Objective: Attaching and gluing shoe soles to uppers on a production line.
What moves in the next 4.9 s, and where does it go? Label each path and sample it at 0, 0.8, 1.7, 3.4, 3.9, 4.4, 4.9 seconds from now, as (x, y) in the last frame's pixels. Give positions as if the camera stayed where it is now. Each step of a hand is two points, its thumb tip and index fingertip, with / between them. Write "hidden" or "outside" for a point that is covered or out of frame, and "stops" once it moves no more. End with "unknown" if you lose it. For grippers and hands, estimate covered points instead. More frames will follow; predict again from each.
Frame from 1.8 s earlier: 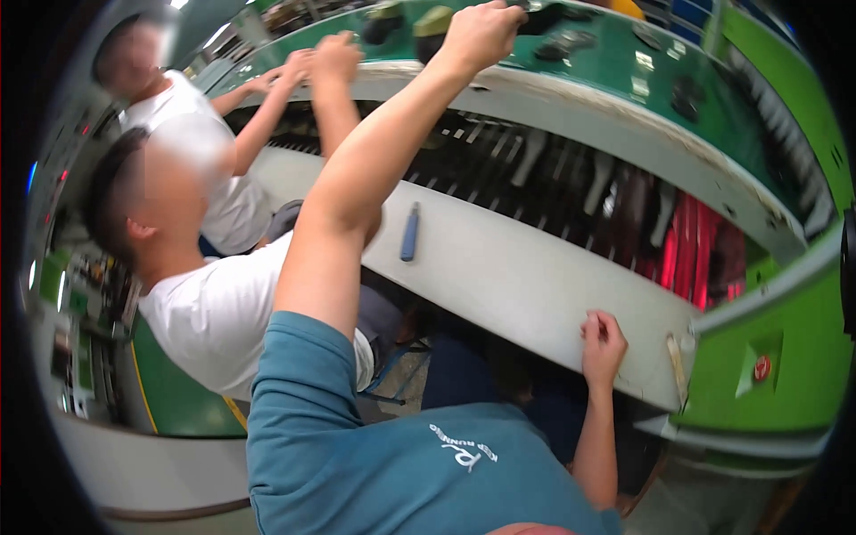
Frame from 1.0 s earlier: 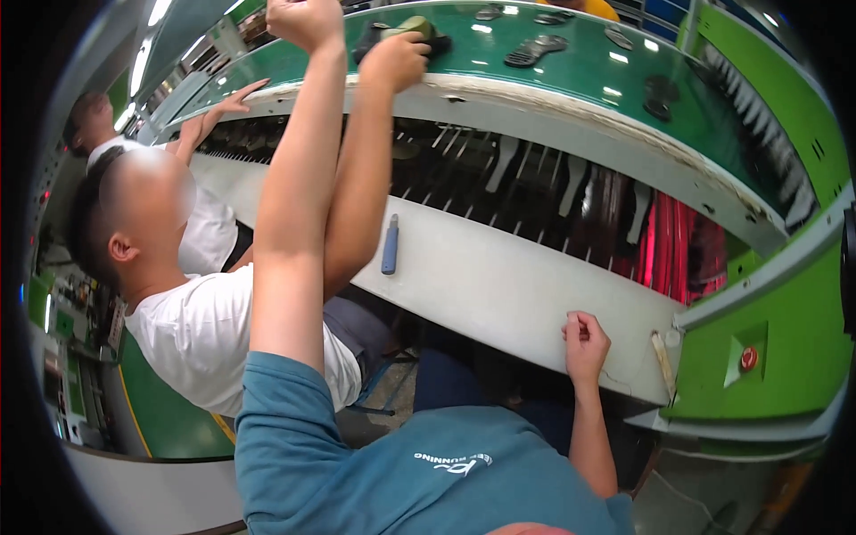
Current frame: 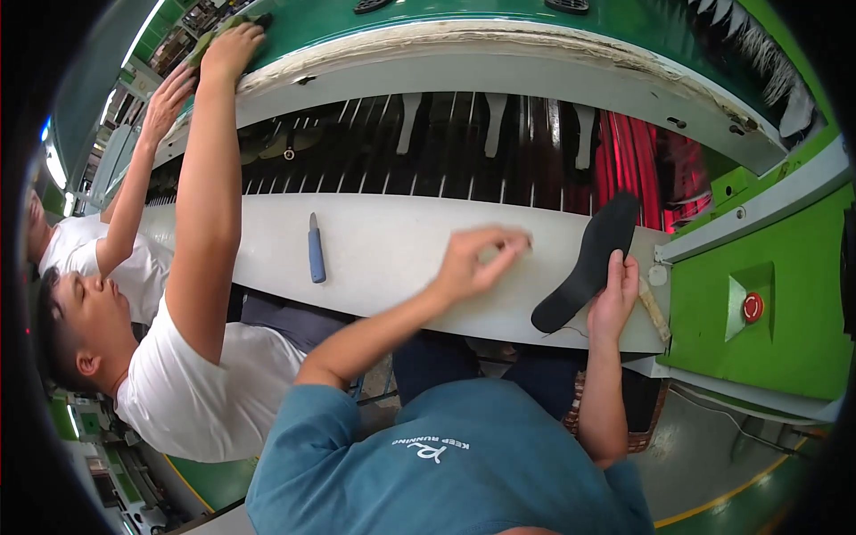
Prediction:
black shoe sole: (590, 262) (569, 264) (593, 254) (414, 221) (438, 157) hidden (760, 126)
olive and black shoe upper on a last: (409, 123) hidden (486, 315) (413, 328) (408, 360) (414, 332) (465, 330)
left hand: (518, 243)/(525, 234) (518, 97)/(509, 87) (501, 299)/(478, 266) (397, 285)/(390, 271) (422, 348)/(408, 345) (424, 320)/(414, 314) (492, 314)/(479, 312)
right hand: (621, 254)/(614, 248) (584, 250)/(583, 249) (626, 252)/(618, 244) (475, 276)/(478, 245) unknown

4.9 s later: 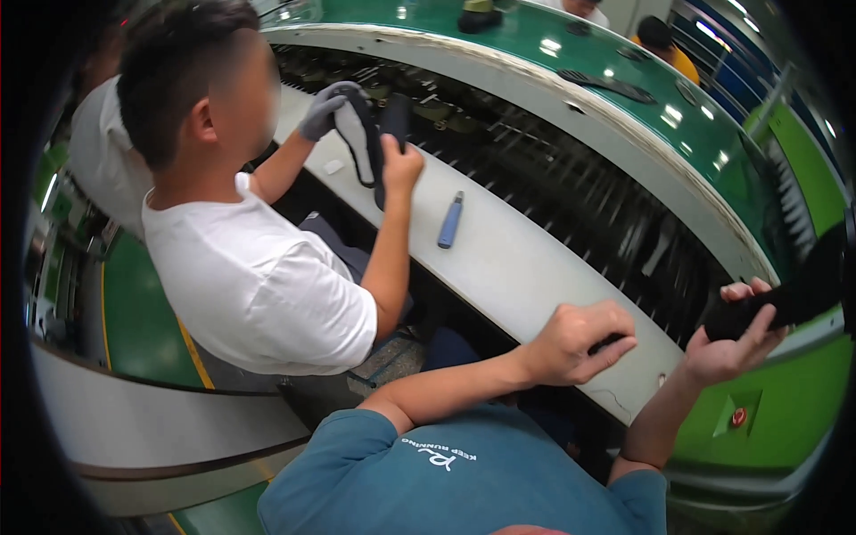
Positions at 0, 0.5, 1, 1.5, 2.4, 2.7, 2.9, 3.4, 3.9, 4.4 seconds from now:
black shoe sole: (792, 294) (691, 335) (660, 356) (658, 354) (655, 342) stops
olive and black shoe upper on a last: (605, 345) (626, 324) (629, 322) (628, 319) (634, 338) (636, 336) (642, 329) (649, 332) (639, 336) (640, 331)
knife with tape-wrapped handle: (665, 406) (665, 406) (665, 406) (665, 406) (665, 406) (662, 396) (671, 408) (727, 405) (721, 357) (732, 342)
left hand: (627, 342)/(628, 335) (639, 321)/(647, 294) (649, 309)/(654, 290) (652, 305)/(654, 294) (652, 329)/(656, 321) (654, 337)/(658, 325) (658, 335)/(664, 320) stops
right hand: (769, 309)/(771, 288) (688, 340)/(686, 329) (671, 356)/(657, 345) (663, 357)/(664, 324) (654, 347)/(671, 341) (656, 403)/(670, 393) (662, 406)/(674, 395) (756, 466)/(740, 431) (791, 392)/(745, 392) (786, 343)/(745, 353)

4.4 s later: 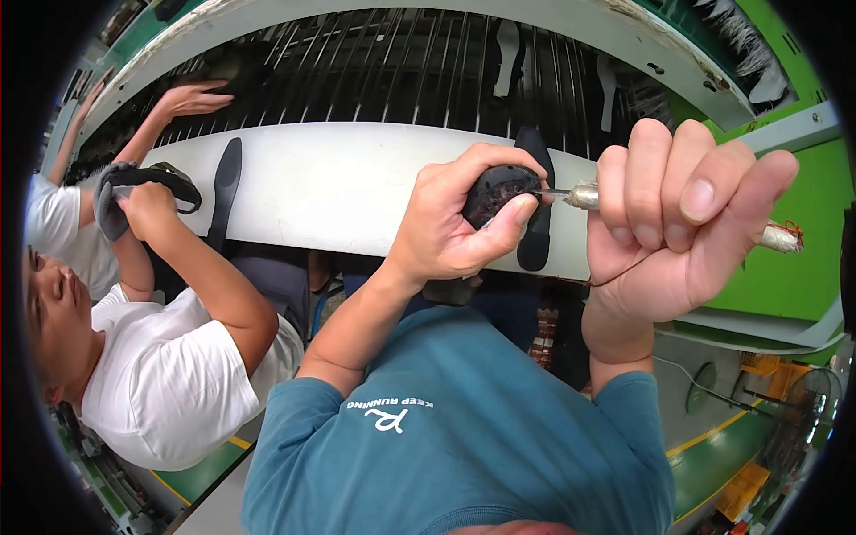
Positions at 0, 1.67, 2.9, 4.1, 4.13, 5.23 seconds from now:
black shoe sole: (536, 207) (536, 207) (536, 207) (546, 289) (545, 297) (585, 291)
olive and black shoe upper on a last: (495, 207) (529, 208) (504, 224) (489, 237) (488, 236) (520, 226)
knife with tape-wrapped handle: (662, 214) (733, 169) (622, 224) hidden hidden hidden
left hand: (534, 204)/(534, 171) (557, 167)/(562, 138) (530, 201)/(529, 167) (585, 233)/(565, 197) (586, 229)/(565, 197) (588, 228)/(585, 195)
right hand: (787, 181)/(704, 226) (707, 65)/(670, 107) (600, 214)/(624, 204) (658, 154)/(637, 136) (674, 161)/(648, 141) (632, 239)/(621, 232)

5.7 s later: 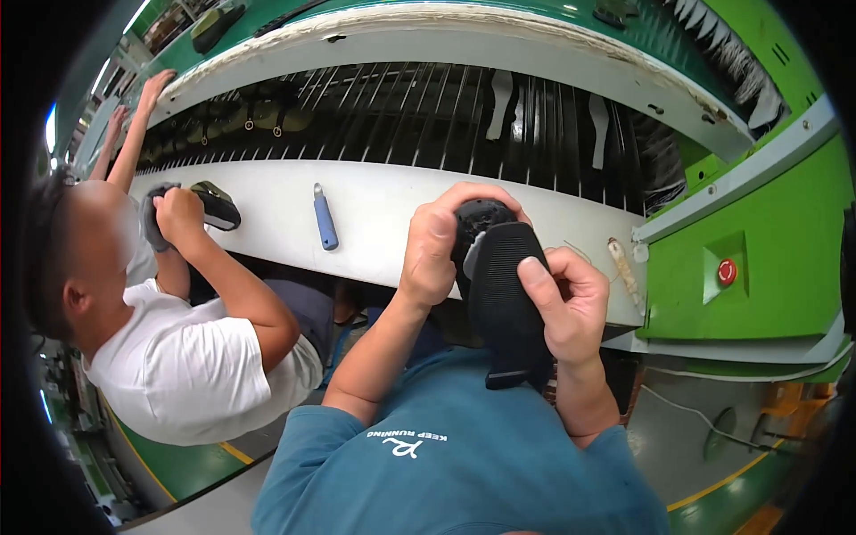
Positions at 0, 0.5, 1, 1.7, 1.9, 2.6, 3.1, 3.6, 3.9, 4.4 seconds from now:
black shoe sole: (510, 301) (491, 292) (494, 291) (497, 295) (501, 294) (514, 314) (511, 293) (530, 233) (529, 221) (540, 215)
olive and black shoe upper on a last: (479, 241) (473, 232) (477, 230) (483, 236) (486, 237) (496, 266) (493, 252) (495, 240) (499, 231) (506, 226)
left hand: (441, 215)/(511, 208) (389, 216)/(510, 213) (394, 215)/(511, 213) (401, 222)/(517, 219) (456, 234)/(515, 222) (515, 263)/(534, 238) (524, 244)/(539, 223) (478, 143)/(538, 156) (482, 134)/(535, 156) (498, 129)/(539, 157)
right hand: (533, 261)/(535, 281) (503, 262)/(507, 282) (506, 263)/(510, 283) (507, 272)/(510, 291) (508, 273)/(512, 291) (519, 284)/(526, 304) (518, 266)/(526, 279) (522, 188)/(533, 198) (522, 169)/(533, 184) (531, 159)/(541, 179)

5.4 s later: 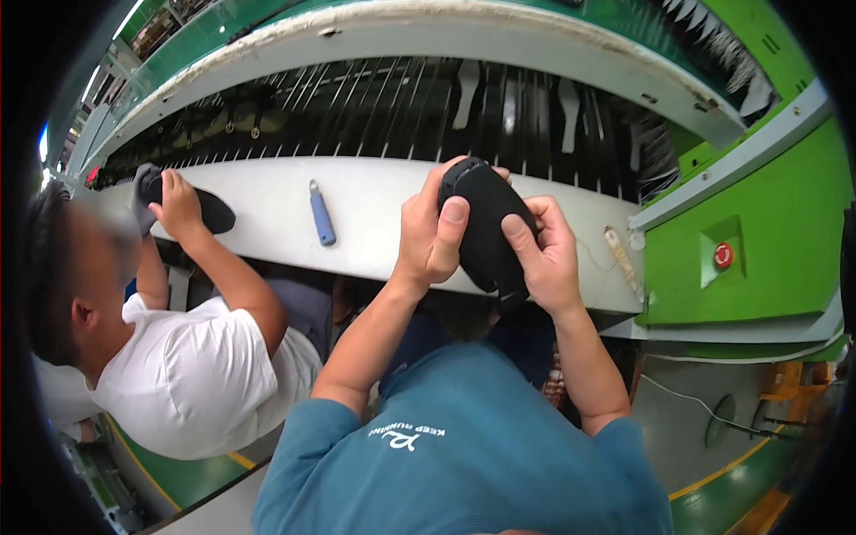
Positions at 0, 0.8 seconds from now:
black shoe sole: (490, 230) (431, 271)
olive and black shoe upper on a last: (471, 214) (421, 248)
left hand: (459, 199)/(476, 164) (414, 253)/(422, 220)
right hand: (505, 220)/(509, 220) (445, 259)/(460, 263)

